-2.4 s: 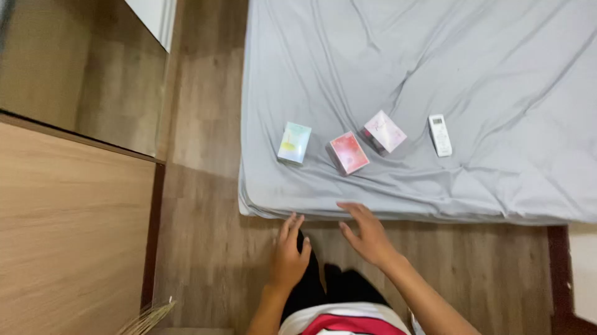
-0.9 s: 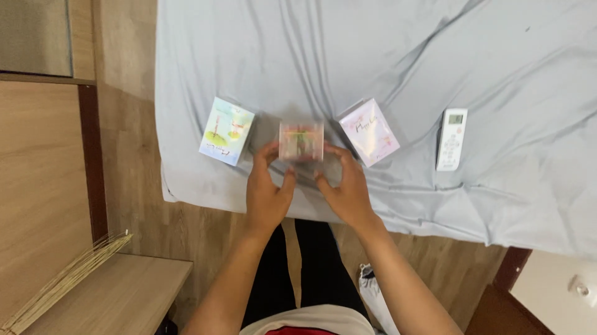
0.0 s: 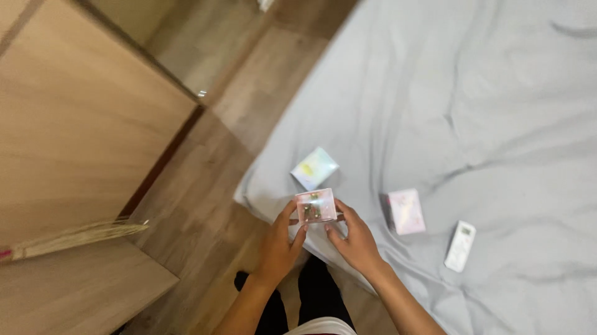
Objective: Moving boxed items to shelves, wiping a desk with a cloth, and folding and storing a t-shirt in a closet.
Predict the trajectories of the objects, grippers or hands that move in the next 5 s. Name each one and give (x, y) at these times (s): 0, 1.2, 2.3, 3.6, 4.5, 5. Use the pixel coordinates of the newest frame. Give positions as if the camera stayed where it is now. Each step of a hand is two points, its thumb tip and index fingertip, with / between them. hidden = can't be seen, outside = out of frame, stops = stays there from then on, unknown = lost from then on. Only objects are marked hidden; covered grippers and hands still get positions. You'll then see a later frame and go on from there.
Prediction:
clear plant box with red label: (316, 207) outside outside outside outside outside
left hand: (306, 228)/(296, 201) outside outside outside outside outside
right hand: (326, 230)/(333, 196) (2, 274)/outside outside outside outside outside

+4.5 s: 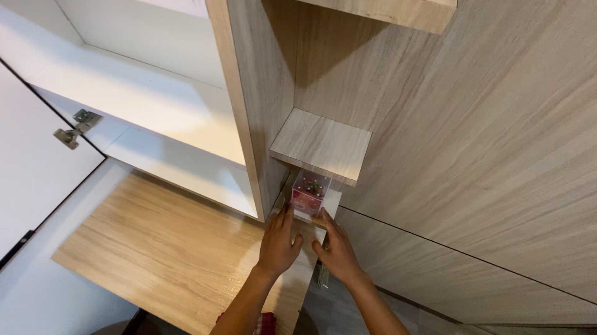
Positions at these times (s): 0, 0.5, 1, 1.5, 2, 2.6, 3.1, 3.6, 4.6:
clear plant box with red label: (310, 194) (303, 185) (302, 190) (301, 190) (300, 191) (306, 193) (301, 193) (199, 230) (199, 230)
left hand: (301, 234)/(290, 202) (298, 237)/(294, 208) (300, 238)/(297, 209) (298, 238)/(296, 208) (298, 238)/(296, 208) (296, 232)/(296, 201) (298, 235)/(297, 204) (273, 247)/(275, 217) (205, 256)/(203, 240)
right hand: (312, 242)/(323, 209) (310, 237)/(319, 205) (308, 238)/(316, 205) (309, 238)/(318, 205) (311, 235)/(318, 206) (312, 237)/(319, 205) (309, 233)/(315, 202) (293, 244)/(296, 217) (224, 260)/(228, 241)

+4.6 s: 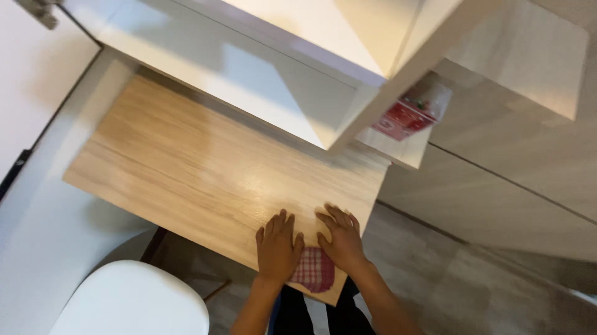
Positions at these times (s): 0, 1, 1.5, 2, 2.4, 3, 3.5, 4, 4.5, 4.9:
left hand: (300, 235)/(291, 214) outside outside outside outside outside outside outside outside outside
right hand: (319, 236)/(318, 213) outside outside outside outside outside outside outside outside outside

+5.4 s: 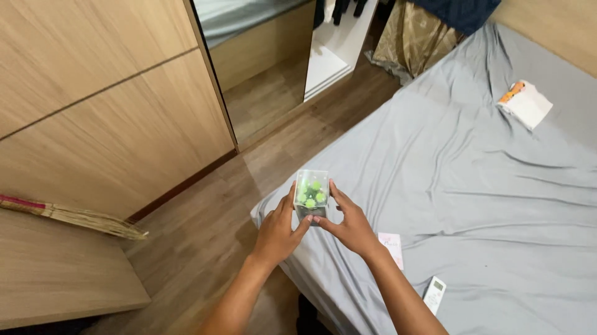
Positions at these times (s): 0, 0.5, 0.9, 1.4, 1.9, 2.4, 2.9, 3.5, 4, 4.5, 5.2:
clear green plant box with blue label: (312, 195) (313, 201) (307, 203) (309, 203) (301, 201) (221, 185) (113, 184) (40, 87) outside outside outside
left hand: (310, 217)/(293, 180) (309, 218)/(291, 177) (303, 217)/(285, 178) (305, 218)/(287, 179) (299, 215)/(281, 177) (235, 201)/(212, 166) (135, 201)/(101, 175) (61, 107)/(17, 94) outside outside outside
right hand: (314, 220)/(330, 177) (316, 220)/(326, 183) (312, 219)/(323, 180) (313, 219)/(324, 180) (308, 217)/(319, 180) (252, 201)/(257, 163) (163, 202)/(157, 166) (105, 120)/(79, 88) (26, 62)/outside outside outside

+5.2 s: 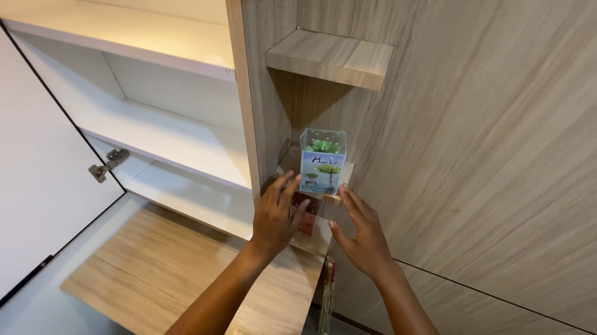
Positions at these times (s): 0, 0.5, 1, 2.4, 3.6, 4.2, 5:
clear green plant box with blue label: (322, 163) (327, 159) (326, 155) (329, 158) (331, 161) (332, 156) (325, 161)
left hand: (308, 203)/(296, 175) (311, 212)/(305, 180) (319, 214)/(305, 179) (320, 217)/(310, 185) (323, 224)/(312, 185) (322, 215)/(311, 182) (321, 221)/(309, 188)

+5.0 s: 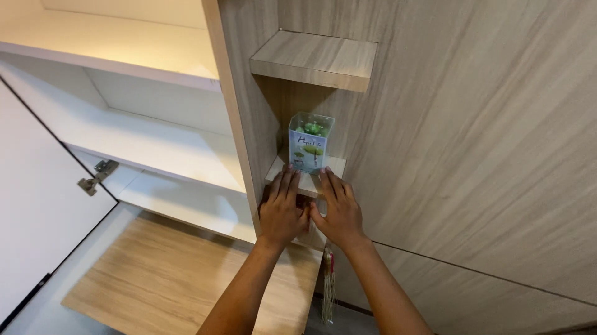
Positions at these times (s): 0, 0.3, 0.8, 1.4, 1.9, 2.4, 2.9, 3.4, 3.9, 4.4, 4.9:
clear green plant box with blue label: (309, 143) (310, 147) (309, 147) (311, 149) (308, 159) stops
left hand: (309, 202)/(295, 171) (310, 204)/(297, 171) (307, 204)/(289, 163) (310, 207)/(294, 169) (309, 217)/(300, 185) (319, 268)/(310, 232) (318, 324)/(311, 285) outside outside unknown
right hand: (313, 204)/(324, 169) (313, 205)/(329, 170) (310, 205)/(328, 172) (315, 209)/(329, 175) (319, 216)/(327, 185) (318, 264)/(326, 232) (319, 321)/(323, 283) outside outside unknown

